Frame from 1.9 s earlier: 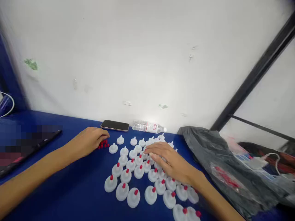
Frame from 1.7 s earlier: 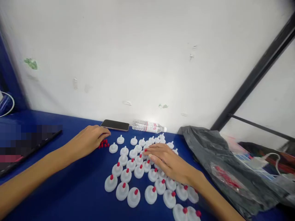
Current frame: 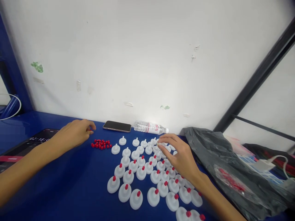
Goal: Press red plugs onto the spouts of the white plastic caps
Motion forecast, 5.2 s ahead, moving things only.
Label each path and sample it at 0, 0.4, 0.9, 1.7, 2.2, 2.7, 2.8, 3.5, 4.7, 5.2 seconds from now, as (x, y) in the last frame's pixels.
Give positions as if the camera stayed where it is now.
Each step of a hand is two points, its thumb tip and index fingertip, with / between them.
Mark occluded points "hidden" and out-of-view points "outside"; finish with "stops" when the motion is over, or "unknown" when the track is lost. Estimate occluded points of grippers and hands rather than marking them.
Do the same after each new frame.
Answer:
white plastic cap: (163, 144) (155, 148) (150, 152) (149, 150) (149, 150) hidden hidden hidden hidden hidden
white plastic cap: (153, 161) (153, 161) (153, 161) (153, 161) (158, 153) (151, 167) (151, 167) (159, 149) (153, 156) (153, 160)
right hand: (160, 145)/(157, 143) (157, 149)/(155, 150) (155, 153)/(151, 151) (154, 160)/(154, 158) (156, 155)/(151, 152) (145, 179)/(147, 162) (146, 178)/(146, 161) (158, 151)/(156, 150) (154, 154)/(152, 154) (154, 157)/(153, 158)

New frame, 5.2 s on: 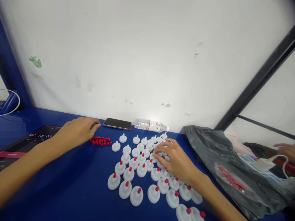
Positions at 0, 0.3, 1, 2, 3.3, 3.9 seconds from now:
left hand: (101, 123)/(99, 126) (107, 120)/(102, 110) (106, 123)/(99, 111) (117, 129)/(120, 127) (96, 126)/(98, 128) (86, 134)/(91, 136)
right hand: (155, 154)/(154, 155) (160, 146)/(158, 150) (177, 130)/(175, 126) (164, 144)/(164, 143) (170, 141)/(168, 139) (166, 143)/(165, 143)

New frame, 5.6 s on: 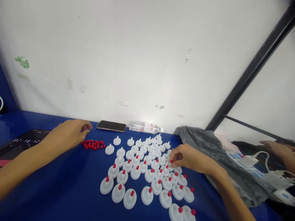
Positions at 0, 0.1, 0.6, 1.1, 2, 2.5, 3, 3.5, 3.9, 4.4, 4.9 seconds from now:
white plastic cap: (170, 167) (169, 159) (151, 160) (167, 143) (169, 155) (170, 165) (166, 158) stops
white plastic cap: (177, 170) (177, 170) (177, 170) (177, 170) (177, 170) (177, 170) (176, 168) (168, 143) (148, 164) (149, 164) (178, 149)
small red plug: (171, 165) (171, 154) (145, 158) hidden hidden hidden hidden hidden hidden hidden hidden
small red plug: hidden (180, 165) (180, 165) (180, 165) (180, 165) (180, 164) (180, 164) (170, 140) (143, 163) hidden hidden
left hand: (89, 128)/(90, 130) (93, 126)/(95, 126) (132, 159)/(132, 161) (115, 132)/(104, 150) (73, 135)/(77, 138) (74, 139)/(78, 141) (74, 142)/(80, 142) (91, 127)/(91, 131) (134, 167)/(133, 165) (128, 156)/(121, 173) (89, 124)/(90, 127)
right hand: (172, 166)/(173, 166) (170, 157)/(172, 159) (145, 169)/(146, 153) (163, 145)/(160, 142) (169, 150)/(171, 154) (169, 162)/(171, 165) (178, 171)/(178, 167) (168, 142)/(168, 142) (143, 177)/(146, 158) (152, 162)/(149, 157) (175, 146)/(177, 148)

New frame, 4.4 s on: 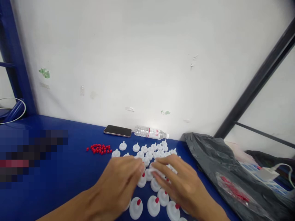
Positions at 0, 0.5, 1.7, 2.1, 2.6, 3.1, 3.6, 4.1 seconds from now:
white plastic cap: (156, 171) (186, 156) (190, 189) (187, 186) (186, 185) (187, 185) hidden hidden
white plastic cap: (133, 173) (133, 173) (133, 173) (133, 173) (133, 173) (133, 173) (140, 166) (142, 161)
left hand: (135, 162)/(128, 179) (97, 128)/(98, 131) (94, 139)/(95, 142) (97, 140)/(95, 144) (103, 136)/(103, 139) (136, 163)/(135, 166) (139, 160)/(138, 165) (135, 157)/(133, 165)
right hand: (158, 169)/(155, 164) (182, 153)/(184, 156) (193, 197)/(189, 187) (192, 193)/(185, 180) (185, 183)/(184, 175) (170, 155)/(170, 160) (166, 163)/(161, 159) (134, 170)/(134, 156)

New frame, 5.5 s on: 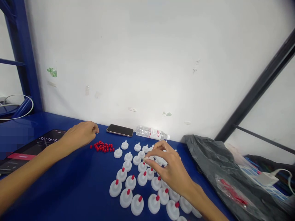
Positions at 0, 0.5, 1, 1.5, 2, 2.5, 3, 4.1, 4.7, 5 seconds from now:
white plastic cap: (149, 160) (137, 169) (135, 172) stops
white plastic cap: (142, 179) (142, 179) (142, 181) (147, 165) (147, 168) (153, 162) (142, 180) (141, 187) stops
white plastic cap: (150, 174) (150, 174) (150, 174) (150, 174) (150, 174) (150, 174) hidden (151, 162) (145, 169) (146, 166)
small red plug: (145, 173) (145, 173) (149, 167) (153, 161) (142, 163) hidden hidden hidden hidden hidden
right hand: (146, 160)/(145, 160) (140, 168)/(135, 168) (139, 179)/(138, 169) (148, 165)/(147, 166) (140, 176)/(140, 165) (148, 163)/(147, 159) (141, 180)/(141, 179) (152, 161)/(152, 165) (140, 179)/(139, 165) (142, 172)/(142, 161)

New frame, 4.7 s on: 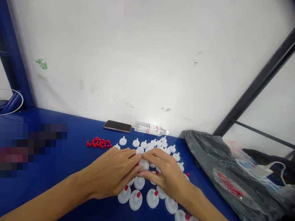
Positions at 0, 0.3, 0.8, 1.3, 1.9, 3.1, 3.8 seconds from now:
white plastic cap: (143, 165) (144, 162) (154, 149) (146, 170) stops
white plastic cap: (141, 162) (141, 162) (141, 162) (141, 162) (141, 162) (144, 167) (158, 145)
left hand: (138, 166)/(134, 172) (141, 155)/(131, 170) (107, 123)/(99, 131) (88, 134)/(93, 135) (82, 135)/(92, 137) (139, 164)/(134, 169) (108, 118)/(101, 130)
right hand: (138, 175)/(137, 161) (140, 168)/(140, 157) (153, 152)/(151, 147) (145, 167)/(145, 167) (145, 166)/(144, 168) (144, 174)/(146, 176) (157, 152)/(154, 146)

